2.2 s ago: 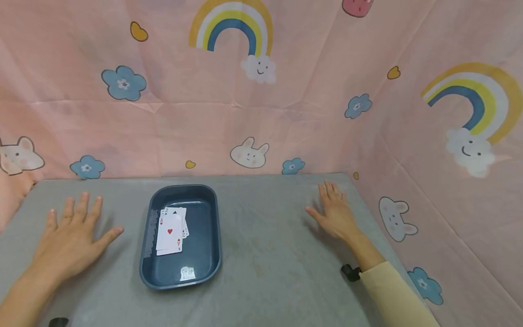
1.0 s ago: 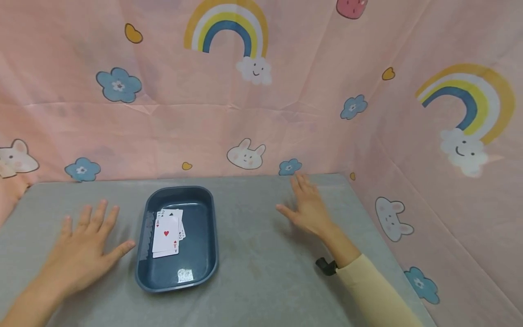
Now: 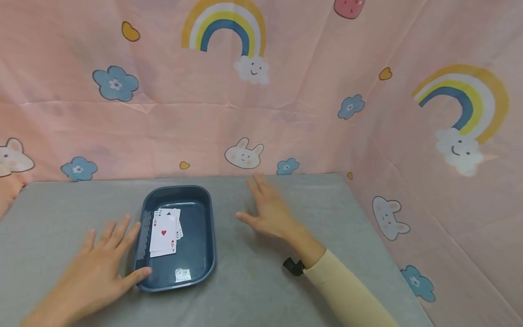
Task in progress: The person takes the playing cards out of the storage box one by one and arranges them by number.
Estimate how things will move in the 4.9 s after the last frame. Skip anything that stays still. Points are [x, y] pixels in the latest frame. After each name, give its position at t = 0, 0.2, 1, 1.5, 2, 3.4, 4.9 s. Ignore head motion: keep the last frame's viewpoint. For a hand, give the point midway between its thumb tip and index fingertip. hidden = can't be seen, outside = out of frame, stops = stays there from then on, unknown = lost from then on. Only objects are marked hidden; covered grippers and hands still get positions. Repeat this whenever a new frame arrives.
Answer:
ace of hearts card: [163, 233] [163, 233] [163, 233] [163, 233] [163, 233] [163, 233] [194, 205]
left hand: [156, 244] [157, 248] [161, 258] stops
right hand: [251, 195] [243, 197] [207, 203] [185, 206] [167, 216] [170, 233] [198, 204]

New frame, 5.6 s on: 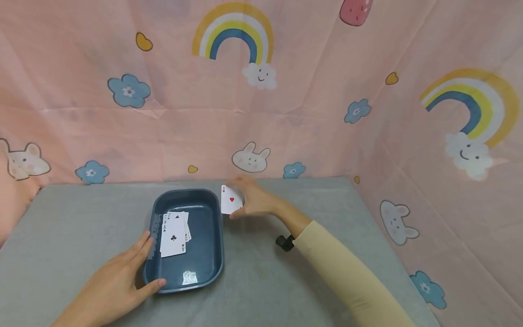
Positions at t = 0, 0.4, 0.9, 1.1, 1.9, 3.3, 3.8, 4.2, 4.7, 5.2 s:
ace of hearts card: [231, 200] [239, 207] [239, 211] stops
right hand: [236, 199] [243, 206] [244, 210] [245, 210] [241, 196] [190, 202] [177, 218] [175, 228] [175, 239] [177, 240]

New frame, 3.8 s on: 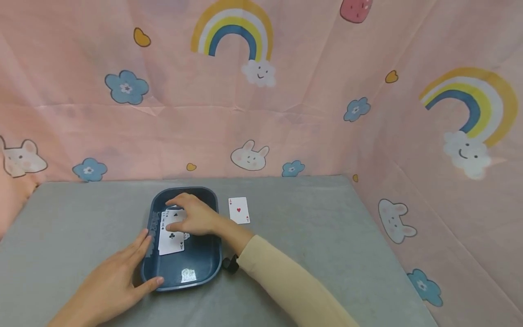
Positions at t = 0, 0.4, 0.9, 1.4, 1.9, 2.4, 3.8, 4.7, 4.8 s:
ace of clubs card: [172, 235] [172, 235] [171, 238] [172, 235] [172, 233] [179, 223] [227, 202] [256, 206] [257, 206]
right hand: [175, 216] [173, 226] [174, 237] [176, 238] [175, 235] [181, 225] [230, 203] [260, 205] [262, 205]

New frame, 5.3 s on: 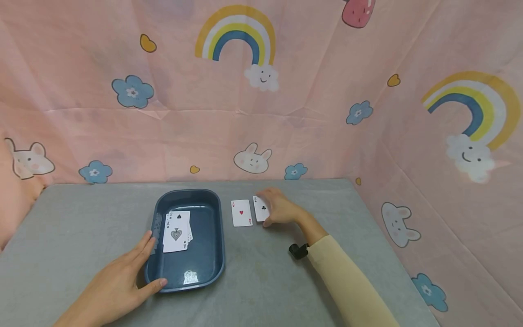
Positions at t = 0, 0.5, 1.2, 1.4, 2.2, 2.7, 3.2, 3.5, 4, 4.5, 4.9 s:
right hand: [267, 208] [268, 210] [264, 195] [260, 191] [232, 194] [212, 198] [195, 208] [186, 215] [179, 229] [181, 235] [181, 234]

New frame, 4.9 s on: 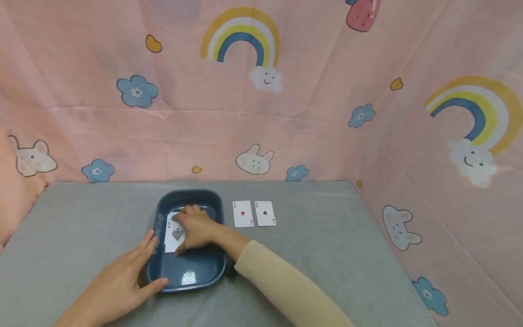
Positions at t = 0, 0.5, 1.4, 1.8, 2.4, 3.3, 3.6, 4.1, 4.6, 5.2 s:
ace of spades card: [177, 233] [178, 231] [191, 218] [209, 208] [232, 199] [264, 198] [274, 202] [283, 209] [285, 211] [286, 211]
right hand: [182, 234] [182, 232] [195, 217] [213, 208] [236, 198] [268, 197] [277, 202] [287, 208] [289, 210] [291, 206]

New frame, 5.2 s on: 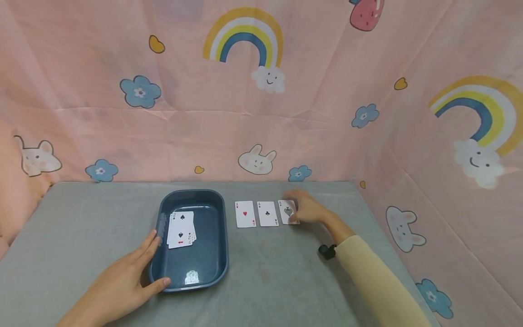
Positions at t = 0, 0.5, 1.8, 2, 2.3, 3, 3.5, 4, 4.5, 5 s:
right hand: [294, 206] [286, 196] [234, 200] [225, 203] [212, 208] [193, 212] [186, 217] [186, 227] stops

